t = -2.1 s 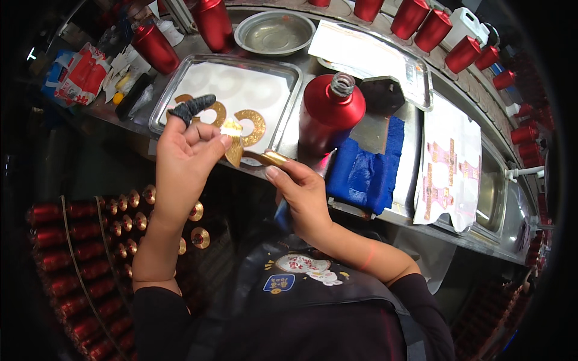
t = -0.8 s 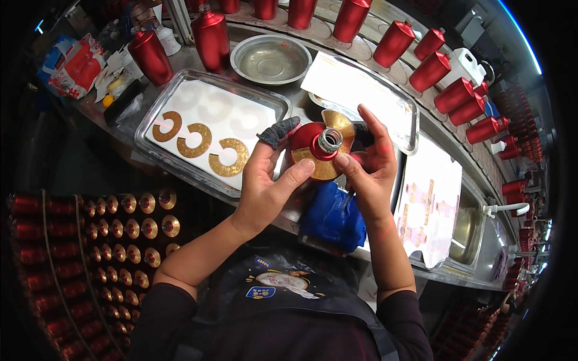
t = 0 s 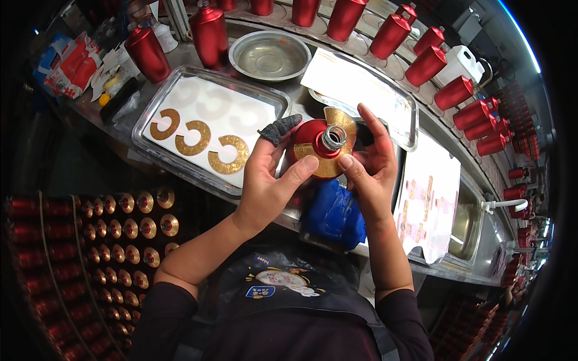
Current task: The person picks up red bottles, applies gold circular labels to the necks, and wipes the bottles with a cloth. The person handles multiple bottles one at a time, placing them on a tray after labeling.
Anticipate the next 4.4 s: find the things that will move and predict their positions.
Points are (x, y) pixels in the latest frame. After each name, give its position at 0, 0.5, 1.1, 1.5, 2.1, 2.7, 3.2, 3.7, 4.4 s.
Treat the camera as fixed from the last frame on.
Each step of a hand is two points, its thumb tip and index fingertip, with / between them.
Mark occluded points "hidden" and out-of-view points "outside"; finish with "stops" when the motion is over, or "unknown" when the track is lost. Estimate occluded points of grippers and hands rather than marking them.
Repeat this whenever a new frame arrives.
red bottle: (318, 149) (315, 148) (316, 147) (317, 149) (310, 144) (304, 147) (298, 156) (300, 161) (295, 163)
gold C-shaped label: (332, 164) (330, 164) (331, 164) (329, 166) (314, 150) (315, 152) (308, 164) (317, 168) (306, 175)
left hand: (313, 161)/(299, 123) (313, 159)/(300, 122) (310, 159)/(299, 123) (313, 184)/(305, 151) (326, 190)/(322, 165) (326, 174)/(309, 116) (312, 193)/(304, 120) (319, 165)/(314, 127) (310, 173)/(316, 131)
right hand: (337, 157)/(357, 110) (342, 153)/(358, 107) (344, 145)/(360, 104) (334, 156)/(357, 107) (342, 136)/(350, 105) (338, 139)/(351, 103) (335, 149)/(349, 108) (335, 157)/(348, 115) (318, 176)/(328, 148)

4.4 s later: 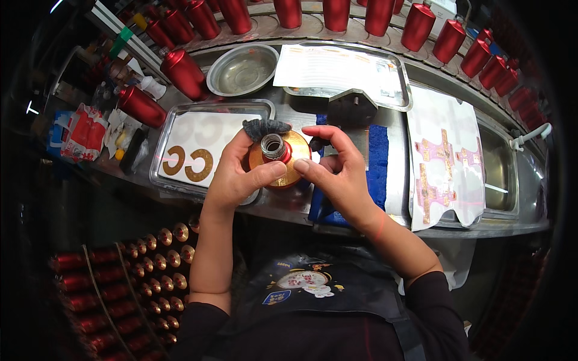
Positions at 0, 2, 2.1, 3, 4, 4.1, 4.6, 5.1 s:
red bottle: (279, 161) (280, 161) (281, 162) (288, 162) (293, 158) (291, 159) (299, 163) (295, 162)
gold C-shaped label: (287, 169) (289, 170) (293, 171) (295, 168) (300, 159) (295, 162) (297, 167) (294, 168)
dark blue scraper: hidden (324, 167) (326, 153) (295, 193) (301, 184) (306, 171) (303, 179) (303, 178)
left hand: (283, 166)/(283, 125) (278, 174)/(274, 129) (279, 174)/(274, 130) (300, 194)/(282, 134) (322, 172)/(271, 136) (316, 181)/(273, 128) (321, 184)/(289, 136) (322, 190)/(286, 135)
right hand: (300, 166)/(306, 137) (312, 167)/(321, 144) (313, 153)/(321, 133) (314, 196)/(300, 191) (311, 185)/(296, 181) (315, 173)/(303, 169) (311, 182)/(299, 179) (311, 182)/(300, 178)

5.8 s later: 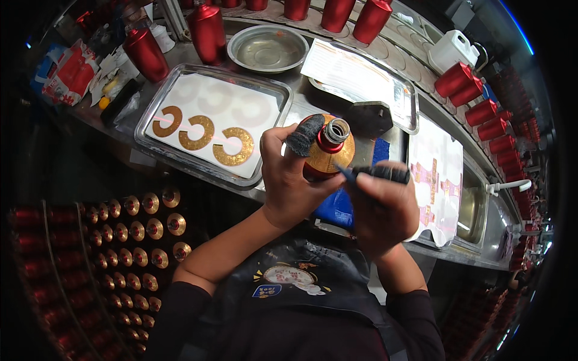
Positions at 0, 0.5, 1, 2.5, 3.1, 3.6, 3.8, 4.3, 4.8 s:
red bottle: (323, 152) (312, 152) (312, 150) (316, 158) (325, 144) (319, 146) (316, 123) (362, 177) (358, 169)
gold C-shaped label: (329, 157) (321, 160) (322, 157) (323, 163) (329, 147) (323, 149) (327, 93) (378, 130) (376, 124)
dark blue scraper: (350, 178) (367, 151) (363, 114) (355, 119) (341, 165) (325, 188) (378, 200) (374, 235) (366, 230)
left hand: (342, 173)/(318, 128) (325, 184)/(308, 131) (307, 194)/(306, 118) (325, 193)/(316, 125) (337, 175)/(315, 122) (332, 167)/(307, 118) (341, 142)/(298, 86) (387, 158)/(352, 135) (377, 184)/(339, 142)
right hand: (340, 189)/(343, 178) (348, 151)/(358, 138) (348, 115)/(355, 102) (343, 112)/(348, 103) (340, 182)/(335, 172) (328, 205)/(325, 196) (374, 201)/(375, 186) (357, 233)/(381, 193) (350, 227)/(376, 187)

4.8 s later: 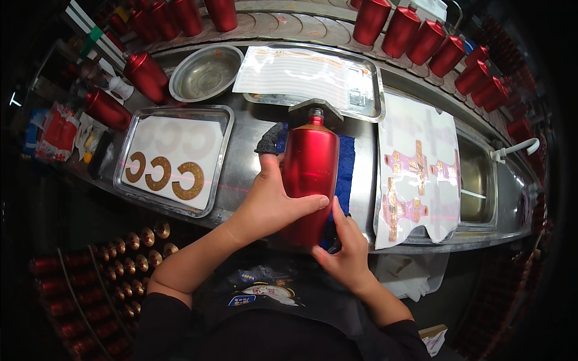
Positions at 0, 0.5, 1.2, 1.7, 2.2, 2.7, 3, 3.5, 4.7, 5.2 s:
dark blue scraper: (332, 244) (337, 244) (365, 218) (409, 177) (409, 231) (334, 278) (336, 273) stops
thin gold strip label: hidden hidden hidden hidden (381, 182) (304, 239) (307, 231) stops
left hand: (328, 196)/(284, 155) (300, 185)/(271, 136) (248, 55)/(237, 45) (329, 43)/(322, 28) (364, 171)/(355, 147) (285, 237)/(268, 203) (287, 227)/(272, 197) (282, 221)/(272, 182) (288, 224)/(277, 182) (298, 228)/(283, 182)
right hand: (317, 242)/(337, 195) (324, 247)/(335, 199) (354, 222)/(358, 192) (407, 142)/(412, 105) (388, 189)/(387, 190) (319, 245)/(326, 245) (321, 235)/(328, 240) stops

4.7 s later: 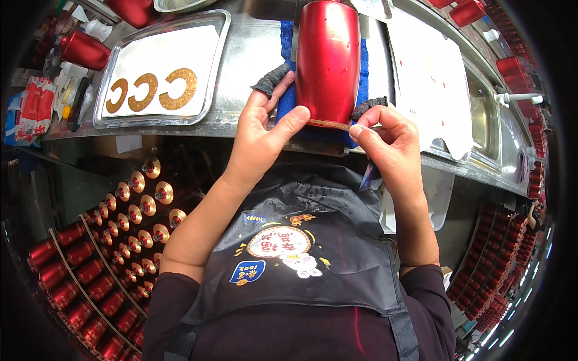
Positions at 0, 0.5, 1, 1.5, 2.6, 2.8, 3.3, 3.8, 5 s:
left hand: (307, 112)/(287, 70) (320, 116)/(295, 70) (305, 113)/(289, 73) (306, 116)/(290, 74) (305, 112)/(291, 73) (311, 115)/(292, 73) (305, 146)/(296, 130) (305, 147)/(309, 130) (302, 143)/(311, 125)

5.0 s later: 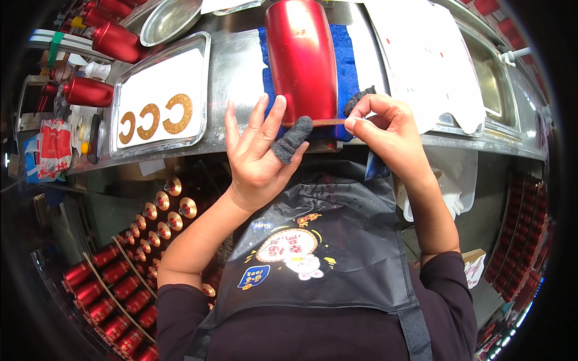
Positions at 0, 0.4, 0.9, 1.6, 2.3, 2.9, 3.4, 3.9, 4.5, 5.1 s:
dark blue scraper: (376, 166) (369, 165) (372, 169) (369, 167) (372, 166) (371, 172) (375, 166) (366, 164) (374, 166) (364, 167)
thin gold strip label: (325, 122) (318, 123) (317, 124) (310, 126) (325, 124) (309, 127) (320, 125) (328, 123) (316, 126) (312, 126)
left hand: (298, 145)/(300, 126) (313, 127)/(309, 86) (292, 149)/(288, 128) (300, 136)/(288, 100) (297, 143)/(305, 126) (293, 147)/(278, 116) (292, 146)/(290, 128) (311, 132)/(316, 105) (290, 147)/(284, 126) (307, 127)/(304, 93)
right hand: (347, 123)/(354, 127) (339, 124)/(344, 127) (345, 125)/(351, 131) (340, 127)/(345, 131) (344, 122)/(349, 127) (341, 127)/(346, 131) (348, 122)/(354, 127) (339, 121)/(343, 125) (346, 126)/(352, 131) (334, 125)/(337, 128)

